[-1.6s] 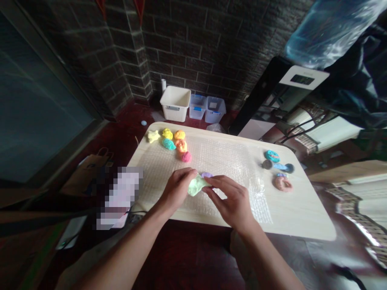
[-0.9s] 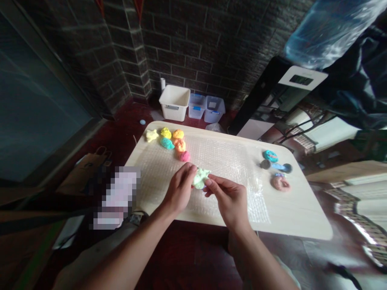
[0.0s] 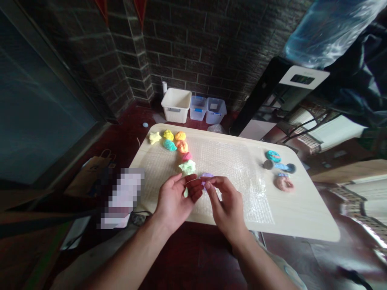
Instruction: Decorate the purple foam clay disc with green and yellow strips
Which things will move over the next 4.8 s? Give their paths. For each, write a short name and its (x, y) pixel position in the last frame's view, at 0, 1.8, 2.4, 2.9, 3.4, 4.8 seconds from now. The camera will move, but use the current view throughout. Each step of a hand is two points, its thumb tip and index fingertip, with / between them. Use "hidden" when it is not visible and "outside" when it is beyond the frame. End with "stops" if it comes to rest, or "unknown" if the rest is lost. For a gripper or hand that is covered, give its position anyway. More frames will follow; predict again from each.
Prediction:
small light green clay strip: hidden (219, 189) (237, 198) (245, 190) (216, 167) (226, 193)
left hand: (183, 173)/(193, 175) (201, 146)/(231, 140) (218, 169)/(239, 174) (240, 185)/(248, 186) (215, 168)/(218, 163) (233, 198)/(231, 200)

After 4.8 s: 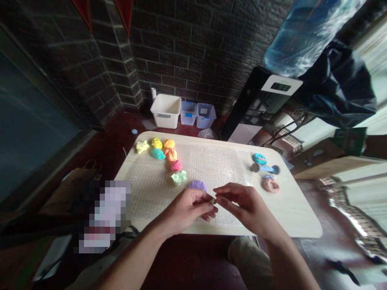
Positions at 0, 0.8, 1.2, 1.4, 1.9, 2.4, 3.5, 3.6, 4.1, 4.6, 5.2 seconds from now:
small light green clay strip: (213, 201) (215, 200) (212, 199) (212, 199) (215, 199) (219, 186) (214, 192) (215, 192) (218, 196) (219, 200) (219, 196)
left hand: (220, 206)/(218, 208) (220, 206)/(217, 204) (216, 203)/(216, 200) (216, 205)/(215, 197) (220, 209)/(216, 201) (198, 180)/(206, 174) (211, 190)/(214, 192) (215, 195)/(219, 196) (220, 199)/(221, 198) (220, 200)/(221, 200) (218, 196)/(222, 198)
right hand: (216, 199)/(210, 195) (218, 203)/(212, 199) (217, 203)/(213, 200) (218, 202)/(214, 201) (218, 204)/(217, 198) (215, 192)/(212, 189) (214, 198)/(211, 190) (216, 197)/(213, 191) (223, 200)/(218, 197) (221, 203)/(220, 204) (224, 201)/(218, 196)

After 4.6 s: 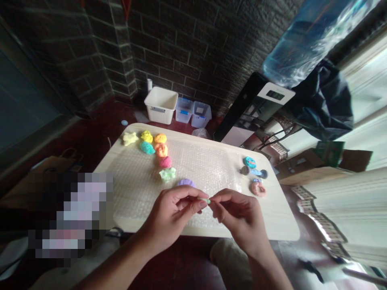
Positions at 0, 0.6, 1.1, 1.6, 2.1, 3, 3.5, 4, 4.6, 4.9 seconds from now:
left hand: (208, 201)/(210, 201) (207, 197)/(211, 199) (207, 200)/(210, 206) (208, 201)/(209, 197) (209, 206)/(209, 202) (208, 206)/(208, 207) (207, 203)/(209, 200) (208, 204)/(210, 201) (208, 208)/(207, 209) (210, 209)/(211, 209)
right hand: (209, 205)/(209, 205) (212, 202)/(207, 198) (210, 206)/(204, 202) (212, 203)/(211, 200) (210, 209)/(210, 202) (210, 207)/(211, 206) (211, 207)/(210, 200) (213, 205)/(211, 202) (213, 205)/(210, 208) (212, 204)/(212, 209)

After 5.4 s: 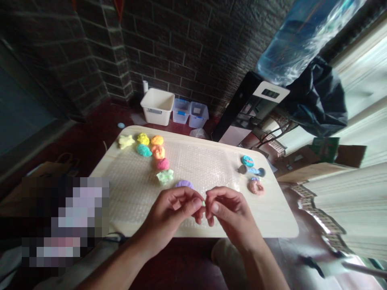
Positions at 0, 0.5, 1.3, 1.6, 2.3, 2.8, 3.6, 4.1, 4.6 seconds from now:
small light green clay strip: (203, 204) (203, 201) (171, 207) (169, 208) (205, 197) (202, 200) hidden hidden hidden
left hand: (202, 201)/(204, 208) (205, 204)/(207, 205) (158, 172)/(190, 171) (161, 172)/(191, 175) (203, 198)/(205, 202) (203, 202)/(205, 205) (204, 200)/(206, 207) (205, 202)/(208, 203) (202, 197)/(204, 204)
right hand: (209, 206)/(208, 199) (206, 207)/(203, 200) (179, 214)/(173, 213) (178, 217)/(169, 207) (205, 202)/(203, 196) (204, 205)/(200, 199) (209, 213)/(199, 197) (207, 206)/(201, 199) (207, 212)/(199, 196)

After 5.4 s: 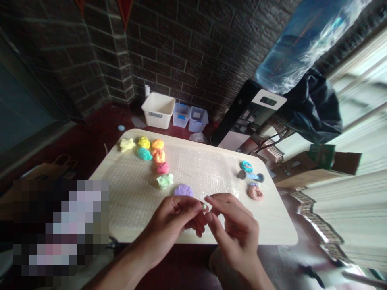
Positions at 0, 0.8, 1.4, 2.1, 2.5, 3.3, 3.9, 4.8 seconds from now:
right hand: (210, 216)/(206, 202) (210, 219)/(204, 203) (214, 223)/(204, 207) (214, 222)/(206, 203) (214, 222)/(205, 209) (209, 229)/(206, 199) (210, 212)/(204, 204) (209, 219)/(206, 200)

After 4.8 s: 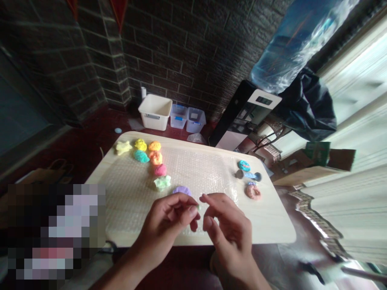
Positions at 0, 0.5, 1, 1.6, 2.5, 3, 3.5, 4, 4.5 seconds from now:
left hand: (198, 206)/(199, 211) (195, 202)/(197, 205) (200, 206)/(201, 215) (198, 207)/(198, 216) (201, 214)/(202, 217) (202, 212)/(208, 215) (203, 214)/(208, 220) (202, 213)/(204, 211) (201, 212)/(200, 210)
right hand: (206, 220)/(202, 201) (199, 229)/(199, 197) (204, 215)/(199, 203) (198, 216)/(200, 211) (209, 221)/(199, 211) (206, 219)/(198, 210) (206, 217)/(201, 214) stops

